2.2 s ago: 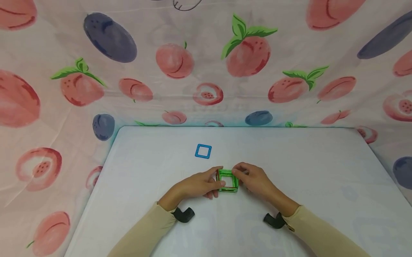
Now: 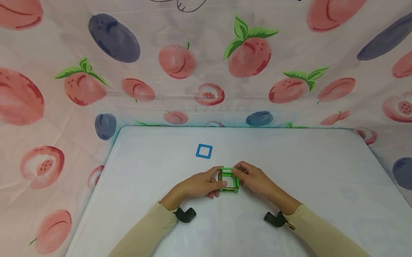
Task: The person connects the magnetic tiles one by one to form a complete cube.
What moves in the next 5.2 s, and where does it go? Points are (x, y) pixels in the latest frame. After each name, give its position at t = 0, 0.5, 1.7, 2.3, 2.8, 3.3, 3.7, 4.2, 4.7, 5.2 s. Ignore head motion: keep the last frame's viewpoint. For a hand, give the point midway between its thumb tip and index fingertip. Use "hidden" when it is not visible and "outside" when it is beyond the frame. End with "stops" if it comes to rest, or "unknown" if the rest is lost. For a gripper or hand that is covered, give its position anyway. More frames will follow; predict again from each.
blue square magnetic tile: (204, 151) (204, 151) (204, 151) (203, 151) (203, 151) (207, 154) (222, 158) (230, 181) stops
right hand: (233, 171) (235, 165) (207, 147) (205, 148) (208, 150) (211, 151) (228, 155) (234, 176) (235, 166) (234, 172)

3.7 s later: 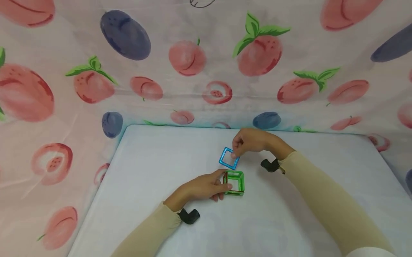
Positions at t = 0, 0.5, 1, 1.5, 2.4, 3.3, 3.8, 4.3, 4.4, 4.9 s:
blue square magnetic tile: (229, 158) (237, 182) (236, 180) (236, 182) stops
right hand: (235, 155) (242, 177) (242, 167) (241, 173) (241, 176) (240, 176) (242, 174) stops

